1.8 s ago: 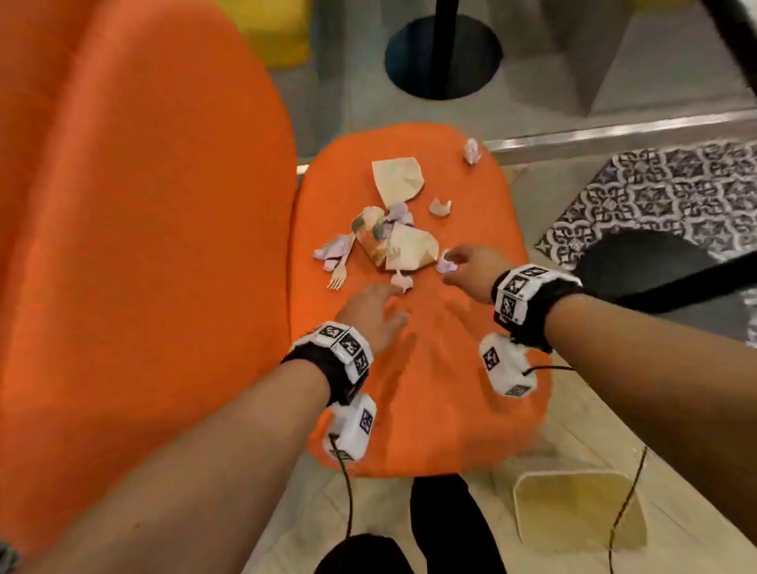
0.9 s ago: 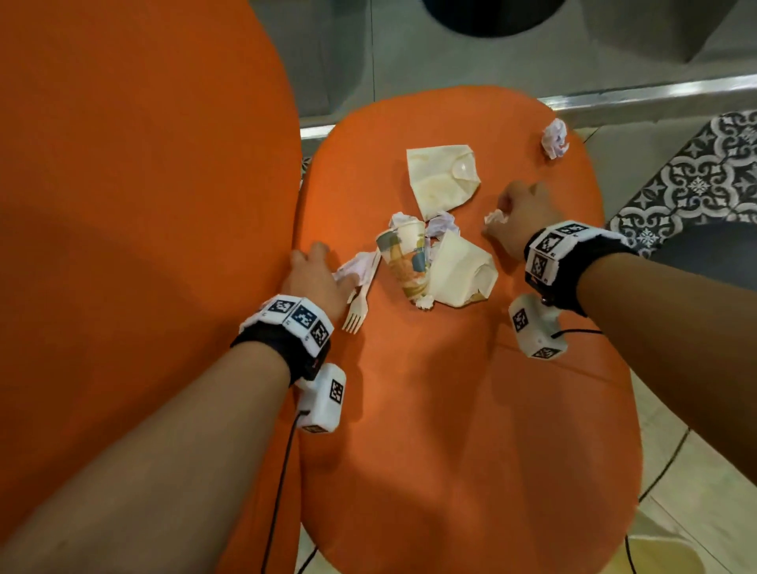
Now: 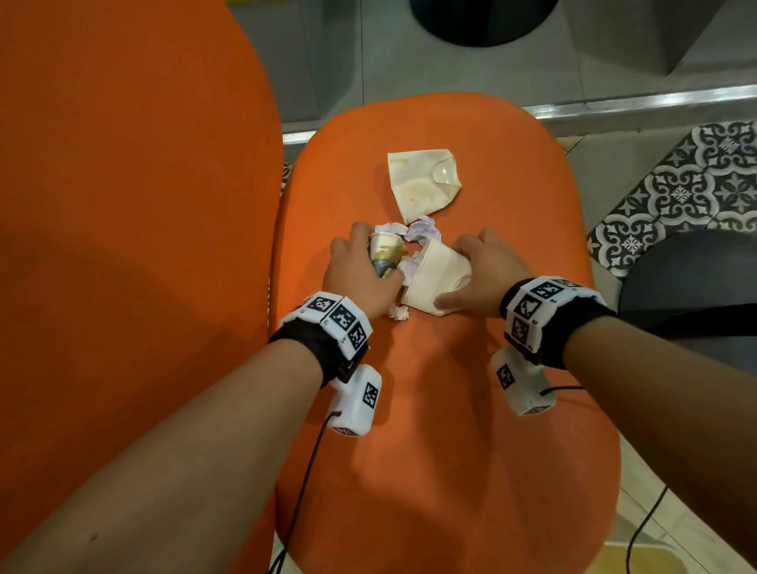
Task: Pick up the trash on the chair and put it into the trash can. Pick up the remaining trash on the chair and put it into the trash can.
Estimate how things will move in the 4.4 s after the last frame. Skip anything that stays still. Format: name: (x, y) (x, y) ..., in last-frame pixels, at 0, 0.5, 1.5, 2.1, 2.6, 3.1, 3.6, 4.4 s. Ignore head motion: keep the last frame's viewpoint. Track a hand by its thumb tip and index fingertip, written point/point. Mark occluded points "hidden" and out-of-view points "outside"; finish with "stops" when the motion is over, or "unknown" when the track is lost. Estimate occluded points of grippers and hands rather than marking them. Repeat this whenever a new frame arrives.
printed paper cup: (386, 253) (463, 317) outside outside hidden hidden hidden hidden
crushed cream paper cup: (436, 277) (553, 284) (639, 571) outside hidden hidden hidden hidden
disposable fork: (355, 303) (355, 303) (355, 303) (355, 303) (355, 303) (316, 258) (351, 268) (410, 155)
crumpled lilac paper: (389, 230) (389, 230) (389, 230) (389, 230) (389, 230) (389, 230) (389, 230) (471, 257)
left hand: (400, 271)/(377, 240) (465, 319)/(445, 256) outside/(627, 557) outside (372, 329)/(349, 296) (322, 286)/(318, 285) (351, 284)/(336, 286) (441, 183)/(386, 158)
right hand: (435, 305)/(452, 255) (541, 312)/(553, 267) outside/(643, 551) outside (383, 328)/(382, 312) (370, 253)/(406, 216) (405, 253)/(413, 249) (452, 254)/(455, 238)

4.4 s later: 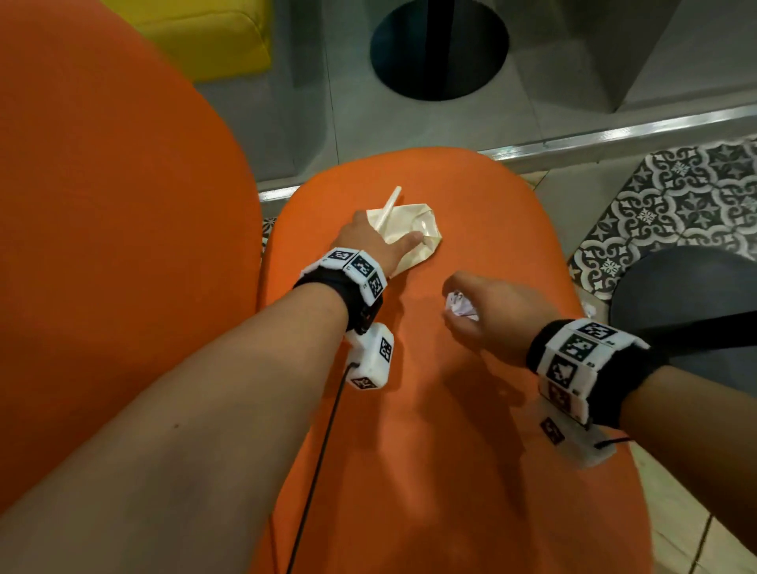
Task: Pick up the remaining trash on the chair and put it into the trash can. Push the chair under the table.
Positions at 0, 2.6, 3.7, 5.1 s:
orange chair: (270, 343) (270, 343) (270, 343) (550, 368)

